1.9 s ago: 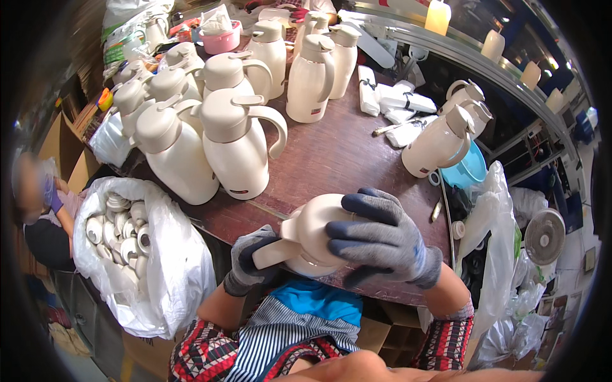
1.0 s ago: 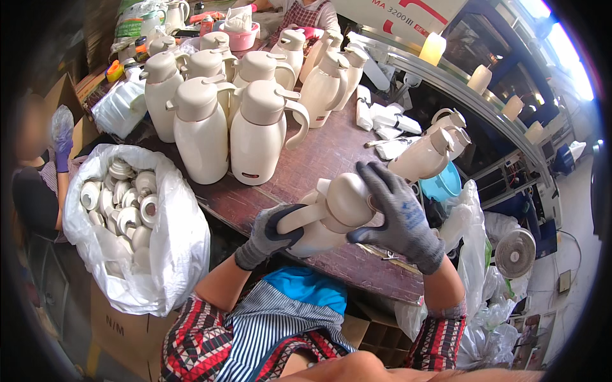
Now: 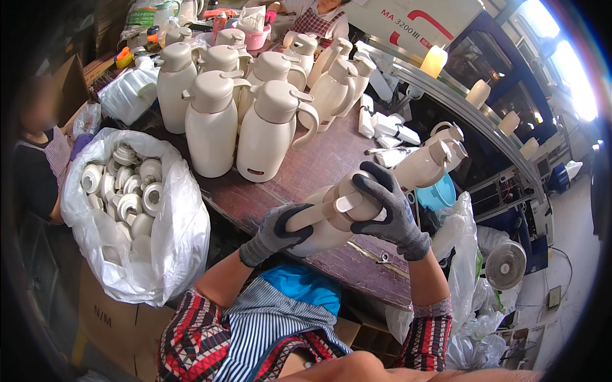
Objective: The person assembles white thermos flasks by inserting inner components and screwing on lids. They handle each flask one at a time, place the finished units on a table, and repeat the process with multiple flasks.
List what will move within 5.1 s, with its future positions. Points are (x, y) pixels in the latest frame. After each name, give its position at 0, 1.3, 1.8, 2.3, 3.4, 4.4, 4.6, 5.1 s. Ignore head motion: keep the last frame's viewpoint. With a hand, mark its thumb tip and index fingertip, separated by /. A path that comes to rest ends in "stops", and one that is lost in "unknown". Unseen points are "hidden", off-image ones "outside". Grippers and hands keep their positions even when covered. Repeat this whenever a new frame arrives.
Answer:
white thermos flask with handle and lid: (334, 215) (333, 216) (336, 216) (320, 206) (256, 142) (347, 232) (348, 229) (352, 226)
left hand: (309, 232)/(308, 206) (311, 233)/(310, 207) (314, 234)/(312, 212) (343, 248)/(329, 229) (196, 132)/(177, 127) (365, 231)/(396, 212) (363, 230)/(383, 200) (354, 231)/(372, 206)
right hand: (352, 231)/(355, 179) (352, 219)/(358, 170) (357, 215)/(364, 171) (357, 227)/(353, 195) (284, 140)/(296, 120) (397, 265)/(409, 253) (425, 288)/(429, 288) (431, 245)/(438, 243)

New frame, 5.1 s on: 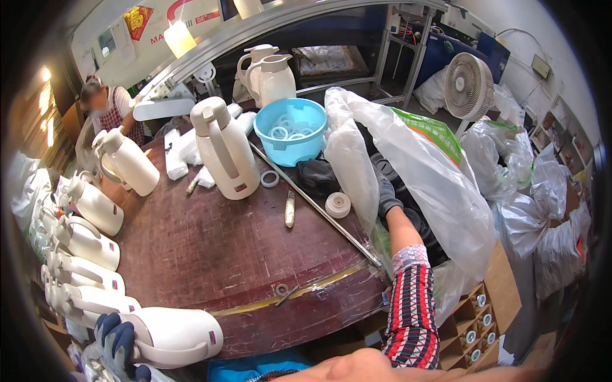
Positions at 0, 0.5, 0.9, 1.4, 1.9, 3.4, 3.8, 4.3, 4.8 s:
round black plastic base cap: hidden (352, 295) (315, 374) outside (278, 341) (269, 312) (267, 310) (268, 308) (266, 325)
cardboard box with dividers: (449, 327) (449, 327) (449, 327) (449, 327) (422, 346) (437, 333) (439, 333) (434, 343) (428, 340)
left hand: (146, 362)/(129, 333) (260, 370)/(259, 334) (296, 372)/(327, 352) outside/(296, 359) (300, 359)/(282, 332) (285, 328)/(273, 301) (285, 328)/(273, 300) (286, 324)/(272, 297) (286, 346)/(270, 316)
right hand: (354, 180)/(361, 167) (379, 292)/(377, 254) outside/(327, 372) outside/(304, 380) outside/(396, 377) (397, 361)/(404, 357) (404, 361)/(411, 356) (382, 364)/(392, 359) outside

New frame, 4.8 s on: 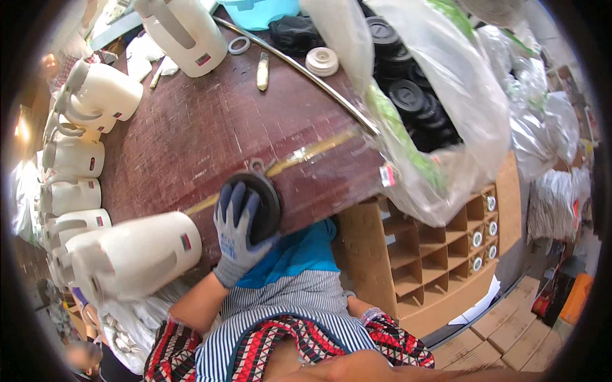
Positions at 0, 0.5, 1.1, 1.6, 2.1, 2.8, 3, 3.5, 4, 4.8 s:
white thermos flask with handle and lid: (139, 256) (139, 256) (139, 256) (139, 256) (139, 256) (139, 256) (139, 256) (139, 256) (139, 256) (207, 267)
round black plastic base cap: (251, 206) (256, 200) (243, 267) (197, 315) (189, 331) (230, 278) (223, 283) (222, 305) (274, 234) (323, 144)
cardboard box with dividers: (428, 246) (441, 245) (446, 263) stops
left hand: (274, 233)/(255, 195) (281, 229)/(262, 190) (229, 285)/(233, 239) (185, 336)/(185, 302) (204, 334)/(172, 315) (222, 278)/(228, 262) (225, 277)/(228, 265) (188, 322)/(215, 285) (273, 315)/(237, 277) (160, 264)/(160, 253)
right hand: (329, 286)/(328, 284) (355, 273)/(350, 272) (389, 246)/(387, 238) (257, 267)/(244, 264) (190, 319)/(182, 316) (377, 245)/(377, 242) (367, 251)/(380, 236) (257, 316)/(225, 319) (284, 256)/(275, 205) (466, 241)/(482, 239)

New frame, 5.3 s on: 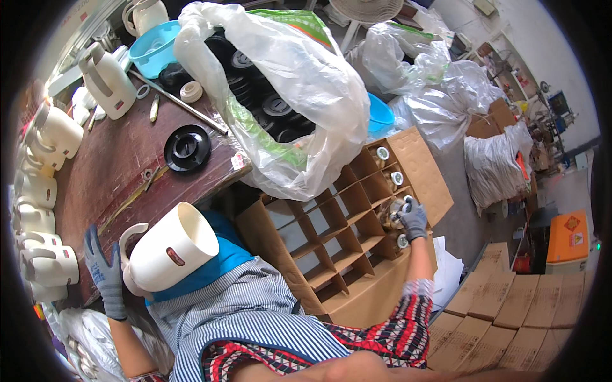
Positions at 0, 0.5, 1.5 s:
white thermos flask with handle and lid: (170, 252) (170, 252) (189, 300)
silvery glass vacuum liner: (396, 213) (266, 216) (310, 218)
left hand: (113, 246)/(95, 226) (283, 271)/(229, 170) (144, 288)/(136, 272)
right hand: (398, 214)/(408, 201) (331, 237)/(341, 111) (337, 233)/(331, 217)

